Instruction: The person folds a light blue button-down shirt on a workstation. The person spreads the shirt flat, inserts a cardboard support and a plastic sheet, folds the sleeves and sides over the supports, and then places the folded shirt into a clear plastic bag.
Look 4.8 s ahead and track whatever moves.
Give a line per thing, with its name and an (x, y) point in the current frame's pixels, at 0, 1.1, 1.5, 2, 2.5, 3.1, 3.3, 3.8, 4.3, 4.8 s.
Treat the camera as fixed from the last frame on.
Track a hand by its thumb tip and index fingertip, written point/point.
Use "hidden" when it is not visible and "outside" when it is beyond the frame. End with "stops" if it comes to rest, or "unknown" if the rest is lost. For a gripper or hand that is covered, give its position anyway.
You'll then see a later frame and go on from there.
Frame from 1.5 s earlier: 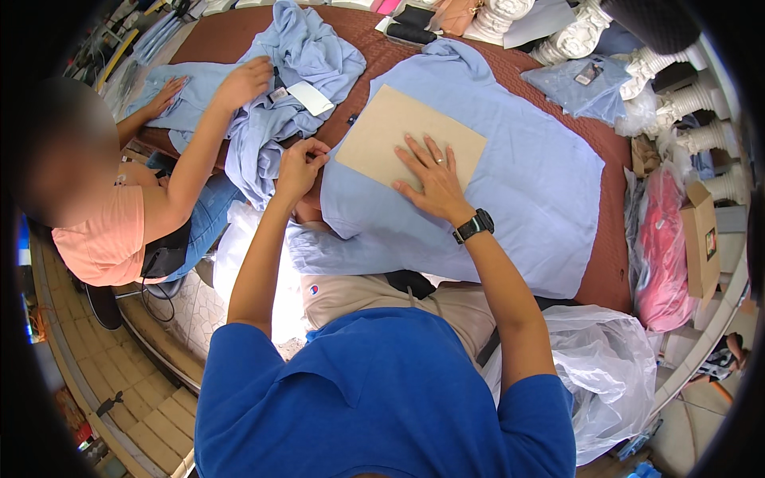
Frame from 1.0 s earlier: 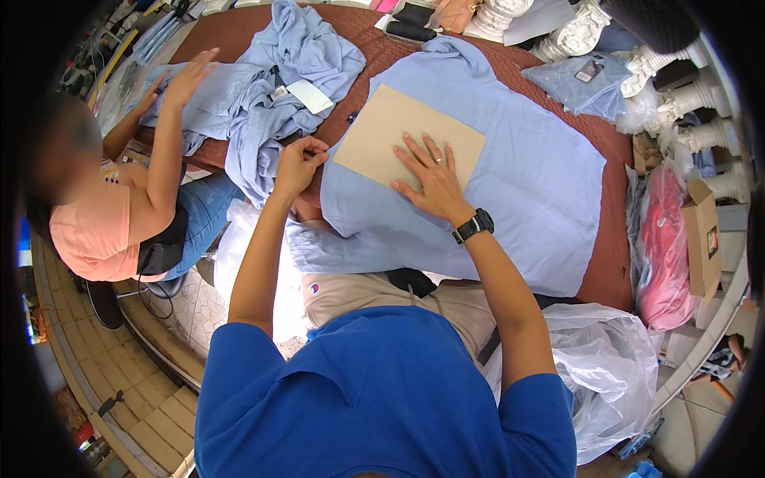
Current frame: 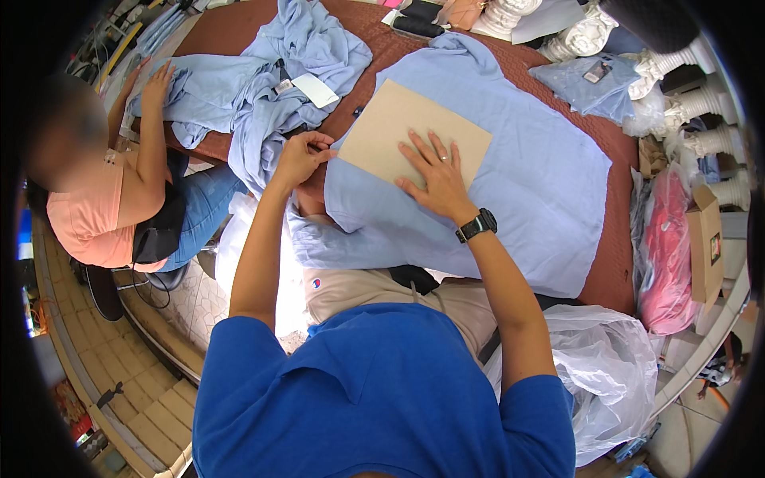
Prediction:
left hand: (333, 153)/(330, 143) (331, 148)/(329, 140) (331, 147)/(329, 141) (329, 150)/(326, 140) (401, 144)/(419, 135) stops

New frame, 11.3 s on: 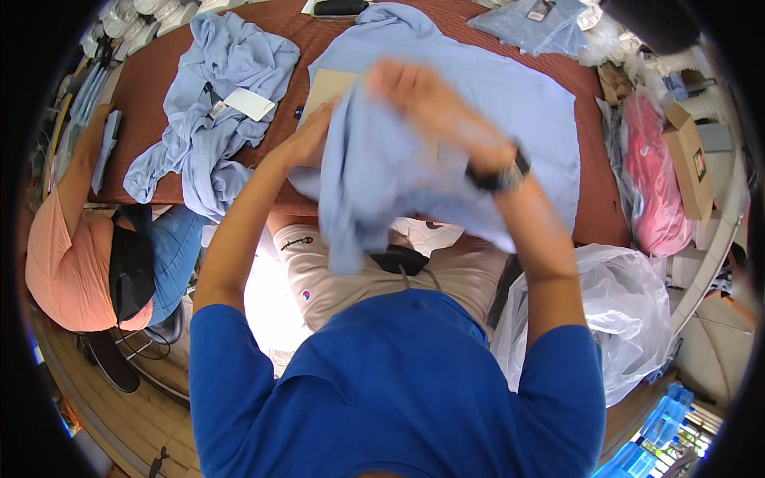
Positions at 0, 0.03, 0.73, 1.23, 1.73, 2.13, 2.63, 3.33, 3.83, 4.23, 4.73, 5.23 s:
light blue button-down shirt: (430, 149) (426, 138) (461, 126) (468, 124) (451, 123) (459, 123) (459, 123) (427, 138) (422, 130) (422, 128) (422, 130) (431, 120)
left hand: (346, 113)/(357, 108) (347, 106)/(357, 105) (337, 121)/(344, 105) (336, 115)/(343, 98) (341, 110)/(337, 91) (339, 105)/(332, 99) (345, 107)/(340, 93) (287, 156)/(285, 143) (338, 113)/(344, 72) (337, 108)/(333, 92) (302, 127)/(303, 113) (351, 117)/(349, 112)
right hand: (370, 84)/(371, 99) (391, 59)/(393, 72) (529, 238)/(532, 233) (569, 190)/(569, 196) (575, 182)/(586, 176) (547, 143)/(553, 127) (421, 115)/(426, 88) (414, 126)/(427, 89) (417, 111)/(432, 86) (416, 108)/(429, 89) (417, 108)/(429, 90) (420, 90)/(436, 77)

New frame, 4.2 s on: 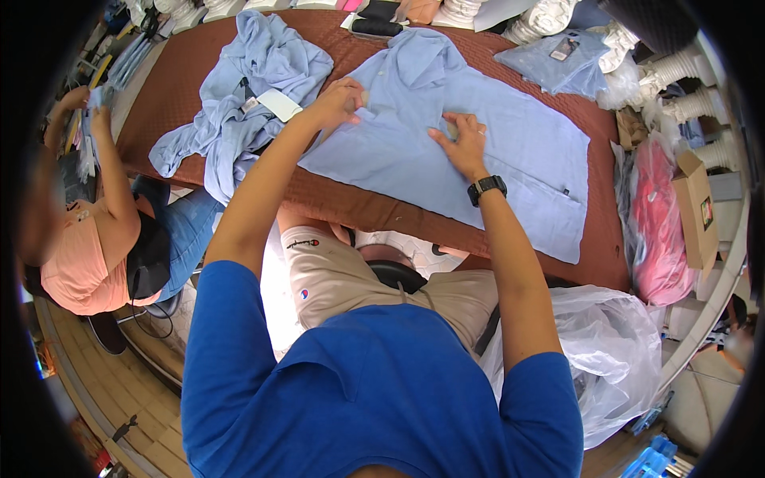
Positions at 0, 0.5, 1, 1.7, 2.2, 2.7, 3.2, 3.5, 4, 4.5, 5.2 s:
light blue button-down shirt: (435, 153) (435, 155) (445, 146) (458, 149) (464, 152) (458, 137) (448, 141) (450, 143) (453, 169) (465, 173) (456, 173)
left hand: (358, 123)/(356, 108) (322, 136)/(326, 123) (370, 134)/(368, 129) (362, 131)/(354, 99) (356, 131)/(365, 125) (391, 115)/(392, 100) (387, 118)/(387, 103) (382, 118)/(386, 104) (377, 126)/(366, 97) (380, 127)/(375, 104) (345, 120)/(356, 96)
right hand: (432, 133)/(447, 116) (432, 132)/(447, 117) (438, 116)/(454, 105) (568, 88)/(562, 82) (534, 226)/(529, 216) (456, 148)/(458, 137) (433, 55)/(455, 45) (444, 49)/(452, 48) (555, 156)/(545, 142) (579, 245)/(579, 230) (380, 170)/(378, 164)

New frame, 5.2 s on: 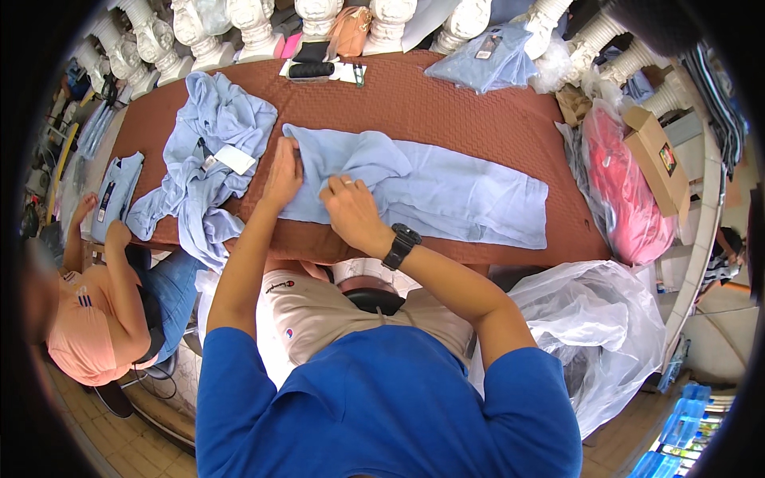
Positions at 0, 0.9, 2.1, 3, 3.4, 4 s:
light blue button-down shirt: (404, 191) (409, 191) (412, 196) (420, 192) (418, 190) (422, 197)
left hand: (295, 164)/(301, 140) (289, 155)/(290, 151) (310, 153)/(313, 152) (307, 158)/(305, 151) (307, 157)/(304, 150) (331, 141)/(326, 129)
right hand: (332, 203)/(330, 198) (443, 172)/(456, 153) (372, 146)/(381, 131) (471, 160)/(474, 138) (490, 168)/(491, 154) (455, 155)/(446, 115)

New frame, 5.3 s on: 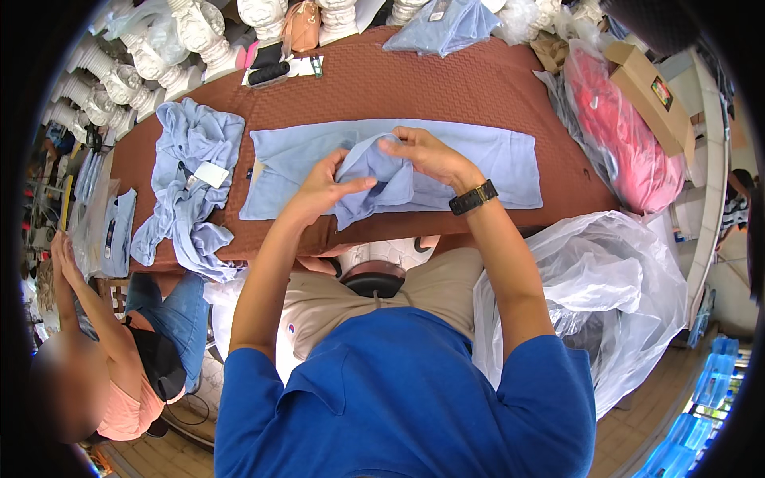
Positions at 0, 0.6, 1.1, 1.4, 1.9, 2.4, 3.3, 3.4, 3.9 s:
light blue button-down shirt: (390, 170) (382, 172) (382, 172) (376, 169) (419, 162) (416, 156) (394, 168) (398, 168) (377, 162)
left hand: (361, 169)/(359, 161) (347, 159)/(342, 143) (330, 151)/(339, 128) (349, 144)/(352, 126) (375, 150)/(372, 131) (376, 150)/(376, 135) (386, 155)/(390, 138) (389, 158)/(395, 139) (410, 186)/(423, 165)
right hand: (385, 146)/(383, 149) (393, 155)/(388, 138) (396, 151)/(388, 127) (395, 167)/(391, 149) (387, 174)/(388, 166) (389, 174)/(390, 170) (408, 173)/(410, 168) (419, 168)/(418, 163) (449, 173)/(448, 165)

